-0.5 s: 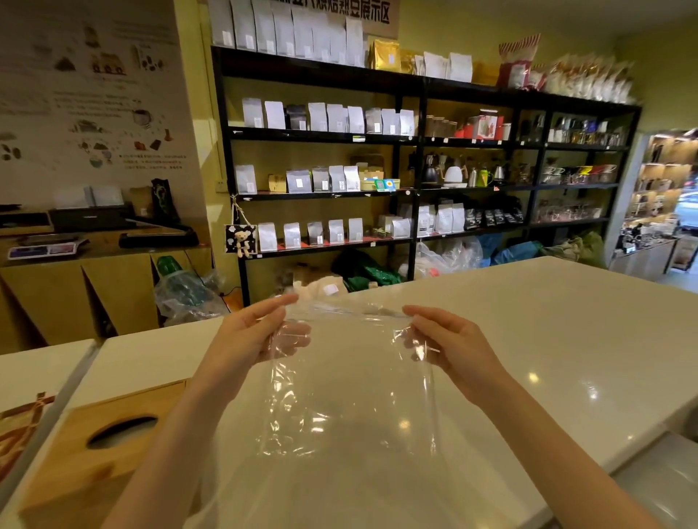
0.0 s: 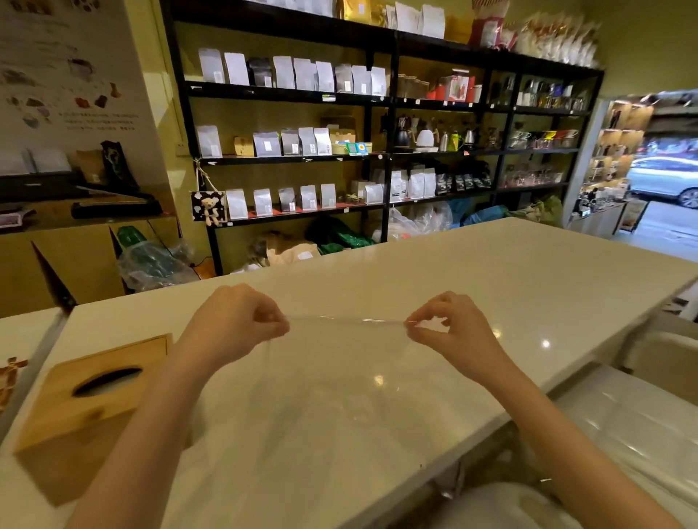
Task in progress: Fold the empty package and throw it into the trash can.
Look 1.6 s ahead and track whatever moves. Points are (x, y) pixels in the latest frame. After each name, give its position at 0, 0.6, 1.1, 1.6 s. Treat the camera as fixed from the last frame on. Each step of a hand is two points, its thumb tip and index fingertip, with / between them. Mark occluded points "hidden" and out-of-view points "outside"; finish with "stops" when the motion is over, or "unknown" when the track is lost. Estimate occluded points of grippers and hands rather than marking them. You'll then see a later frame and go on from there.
clear empty plastic bag: (348, 344) outside outside outside
left hand: (291, 321)/(290, 321) outside outside outside
right hand: (406, 329)/(403, 325) (408, 446)/(406, 493) outside outside

